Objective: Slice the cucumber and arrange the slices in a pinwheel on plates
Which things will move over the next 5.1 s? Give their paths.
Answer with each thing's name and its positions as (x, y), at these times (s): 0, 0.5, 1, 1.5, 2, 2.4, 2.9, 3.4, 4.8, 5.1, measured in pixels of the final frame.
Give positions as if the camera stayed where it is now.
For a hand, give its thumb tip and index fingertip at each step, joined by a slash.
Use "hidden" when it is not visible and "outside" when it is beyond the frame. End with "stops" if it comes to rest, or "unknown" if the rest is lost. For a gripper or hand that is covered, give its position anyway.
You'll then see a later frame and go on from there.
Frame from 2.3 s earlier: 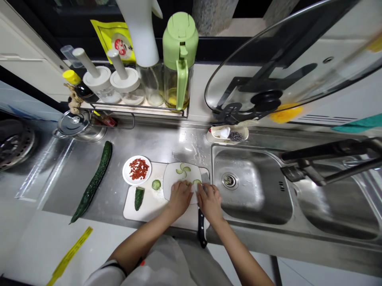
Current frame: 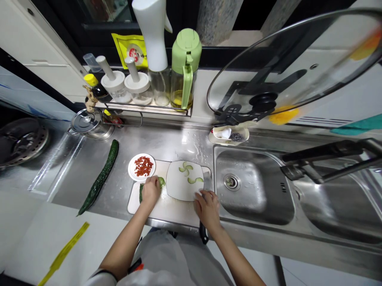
thin cucumber slice: (161, 181) (161, 181) (159, 181) (181, 193) (184, 197) (192, 191) (195, 184) stops
left hand: (157, 181)/(158, 180) (157, 181)/(160, 182) (156, 180)/(159, 180) (180, 193)/(180, 196) (186, 193)/(183, 191) (190, 190)/(189, 185) (191, 181)/(195, 181) (194, 177)/(197, 179) (192, 177)/(194, 177) (183, 176)/(185, 174)
right hand: (198, 200)/(196, 194) (192, 196)/(190, 191) (190, 196)/(187, 192) (185, 193)/(182, 195) (188, 197)/(185, 198) (195, 196)/(194, 196) (200, 190)/(196, 189) (200, 186)/(197, 185) (199, 186)/(197, 185) (202, 189)/(199, 189)

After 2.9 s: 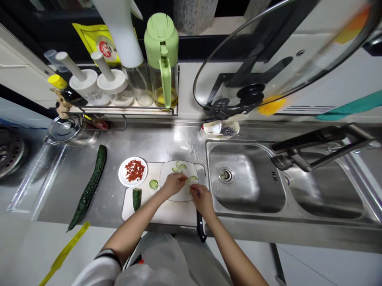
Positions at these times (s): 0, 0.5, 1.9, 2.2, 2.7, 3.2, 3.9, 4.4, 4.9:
thin cucumber slice: hidden hidden hidden hidden hidden (153, 184) (155, 186) (174, 197) (176, 197)
left hand: (185, 181)/(188, 180) (188, 177)/(191, 178) (186, 176)/(187, 176) (176, 177)/(178, 174) (149, 189)/(150, 183) (151, 188)/(152, 185) (157, 189)/(156, 189) (174, 198)/(173, 197) (176, 188)/(177, 194)
right hand: (194, 189)/(190, 188) (194, 185)/(191, 184) (193, 185)/(191, 184) (196, 188)/(193, 188) (188, 196)/(185, 195) (186, 200)/(183, 200) (182, 200)/(179, 199) (177, 197)/(174, 197) (180, 195)/(178, 197)

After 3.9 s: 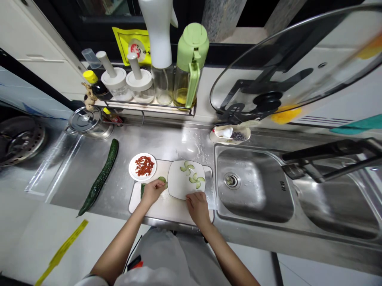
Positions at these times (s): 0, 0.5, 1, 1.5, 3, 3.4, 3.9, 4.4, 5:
thin cucumber slice: (164, 183) (182, 195) (185, 195) (187, 190) stops
left hand: (165, 186)/(164, 186) (182, 196)/(181, 195) (185, 186)/(184, 193) (187, 188)/(186, 181) (182, 185)/(185, 183) (182, 185)/(184, 183) (158, 184)/(159, 180) (158, 183)/(159, 180) (162, 184)/(163, 184)
right hand: (189, 198)/(186, 198) (185, 195)/(182, 195) (189, 194)/(186, 195) (191, 195)/(188, 193) (188, 196)/(185, 190) (188, 195)/(184, 190) (190, 197)/(187, 192) (190, 199)/(187, 194) (188, 198)/(185, 196)

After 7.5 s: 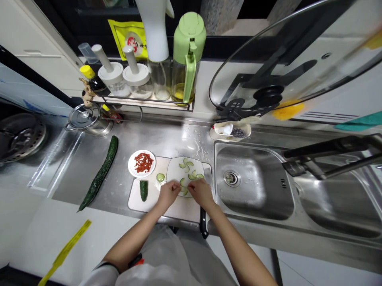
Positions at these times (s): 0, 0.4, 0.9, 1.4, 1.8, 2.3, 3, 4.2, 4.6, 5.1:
thin cucumber slice: hidden hidden hidden hidden hidden hidden (160, 177) (172, 183) (175, 184) (174, 178)
left hand: (180, 188)/(180, 188) (180, 187)/(181, 185) (180, 187)/(181, 186) (180, 188)/(181, 187) (179, 188)/(180, 185) (162, 179)/(163, 178) (157, 180)/(158, 178) (170, 180)/(171, 184) (174, 182)/(176, 179) (171, 177)/(169, 176)
right hand: (190, 186)/(189, 190) (188, 183)/(189, 185) (187, 183)/(188, 185) (188, 183)/(188, 185) (188, 183)/(188, 186) (189, 186)/(189, 188) (190, 191)/(189, 193) (175, 183)/(174, 183) (176, 184)/(175, 186) (180, 178)/(178, 181)

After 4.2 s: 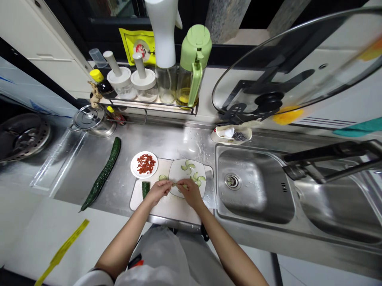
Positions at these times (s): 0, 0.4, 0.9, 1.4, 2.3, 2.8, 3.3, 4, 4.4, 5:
thin cucumber slice: (174, 184) (177, 186) (176, 180) (175, 176) stops
thin cucumber slice: hidden hidden hidden hidden (162, 177) (162, 177) (162, 177) (163, 179) (164, 179) (170, 184)
black-handled kitchen knife: (204, 229) (204, 229) (204, 229) (204, 229) (204, 229) (204, 229) (204, 229) (205, 208) stops
left hand: (173, 182)/(174, 185) (177, 184)/(178, 180) (174, 178)/(172, 178) (170, 177)/(171, 172) (176, 184)/(178, 178) (176, 186)/(178, 178) (176, 186)/(179, 178) (161, 180)/(160, 176) (161, 180)/(162, 178) (170, 186)/(169, 184)
right hand: (178, 184)/(177, 185) (179, 186)/(177, 188) (182, 180)/(180, 183) (180, 174)/(180, 175) (182, 183)/(179, 176) (181, 185)/(179, 176) (182, 185)/(179, 176) (182, 191)/(181, 185) (182, 192)/(179, 187) (174, 185)/(171, 185)

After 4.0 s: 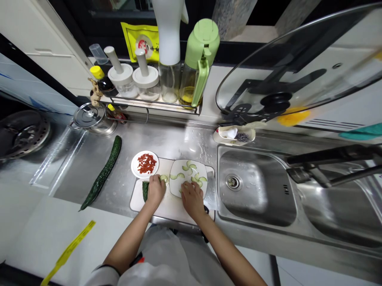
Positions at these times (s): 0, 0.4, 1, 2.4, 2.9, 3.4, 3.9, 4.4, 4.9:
thin cucumber slice: (164, 179) (165, 179) (171, 185) (176, 176) stops
left hand: (161, 180)/(161, 176) (162, 180)/(163, 178) (170, 187)/(170, 185) (172, 175)/(173, 174) (175, 172)/(177, 170) (175, 172)/(178, 170) (175, 172)/(178, 170) (176, 172)/(178, 170) (146, 173)/(147, 173)
right hand: (183, 192)/(181, 186) (182, 193)/(180, 188) (175, 186)/(172, 185) (178, 183)/(179, 181) (181, 179)/(179, 180) (182, 179)/(180, 181) (179, 182)/(179, 183) (180, 183)/(179, 184) (182, 190)/(181, 191)

